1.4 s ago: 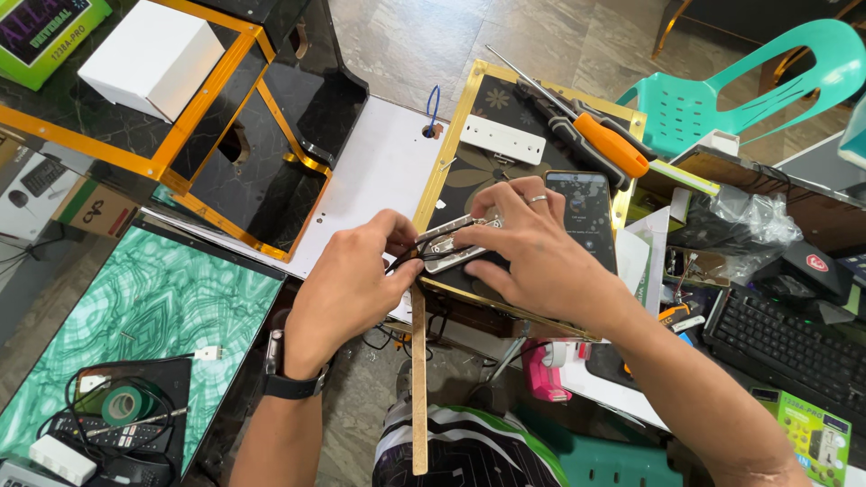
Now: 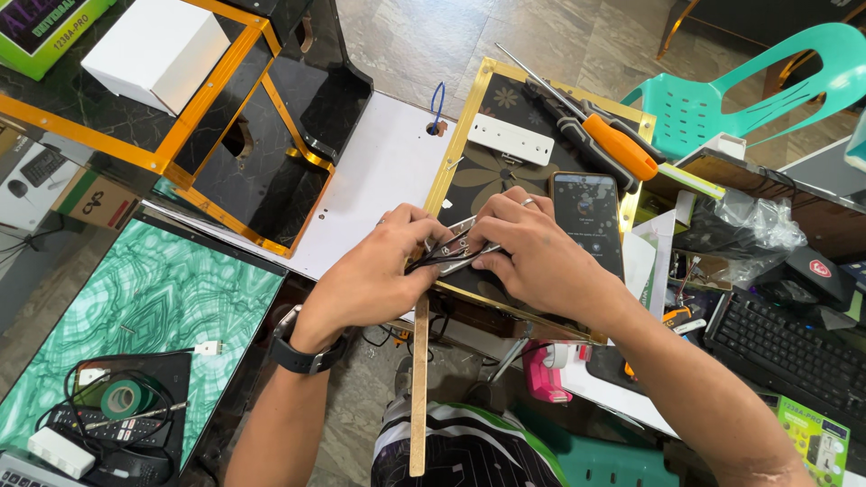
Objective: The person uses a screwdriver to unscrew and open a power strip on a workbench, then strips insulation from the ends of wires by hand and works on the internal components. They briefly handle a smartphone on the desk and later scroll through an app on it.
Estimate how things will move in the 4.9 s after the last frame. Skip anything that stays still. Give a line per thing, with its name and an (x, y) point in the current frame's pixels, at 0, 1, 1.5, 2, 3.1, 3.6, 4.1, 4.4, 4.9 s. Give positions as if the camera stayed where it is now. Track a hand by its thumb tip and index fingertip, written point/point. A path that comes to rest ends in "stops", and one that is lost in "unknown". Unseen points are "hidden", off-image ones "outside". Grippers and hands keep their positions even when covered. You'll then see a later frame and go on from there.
open white power strip housing: (460, 246) (460, 244) (465, 238) (489, 220) (495, 237) stops
left hand: (438, 269)/(449, 241) (423, 266)/(450, 256) (448, 257)/(446, 244) (467, 246)/(460, 220) (471, 258)/(479, 212) (474, 256)/(474, 217) (474, 254)/(465, 231) (472, 255)/(463, 235) (473, 255)/(467, 229)
right hand: (478, 265)/(474, 254) (487, 264)/(474, 265) (486, 263)/(477, 257) (474, 264)/(468, 250) (639, 209)/(611, 192) (629, 241)/(601, 230) (623, 264)/(587, 251) (634, 248)/(602, 225) (612, 264)/(594, 225)

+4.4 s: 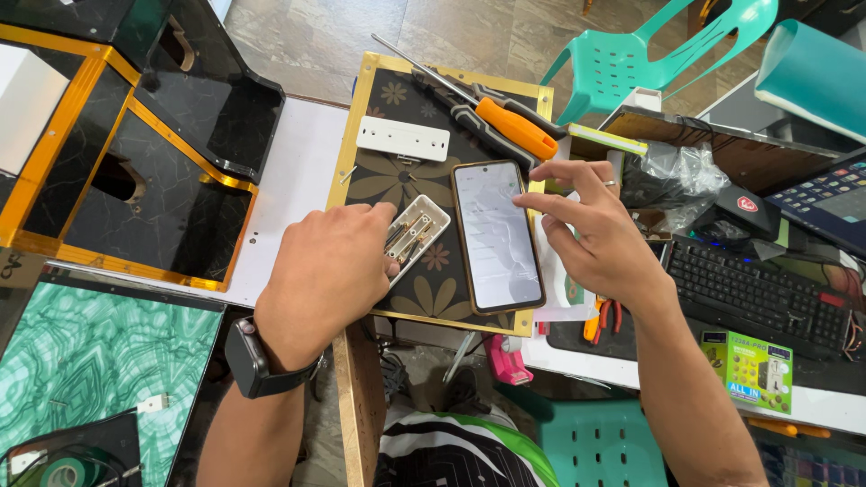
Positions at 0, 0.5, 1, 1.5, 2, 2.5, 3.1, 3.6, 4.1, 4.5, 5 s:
right hand: (552, 226)/(516, 209) (532, 246)/(506, 211) (510, 302)/(498, 206) (527, 254)/(510, 242) (537, 250)/(521, 246) (539, 231)/(520, 222) (531, 214)/(509, 201) (526, 203)/(501, 182) (548, 213)/(522, 197) (537, 219)/(519, 209) (530, 228)/(507, 217)

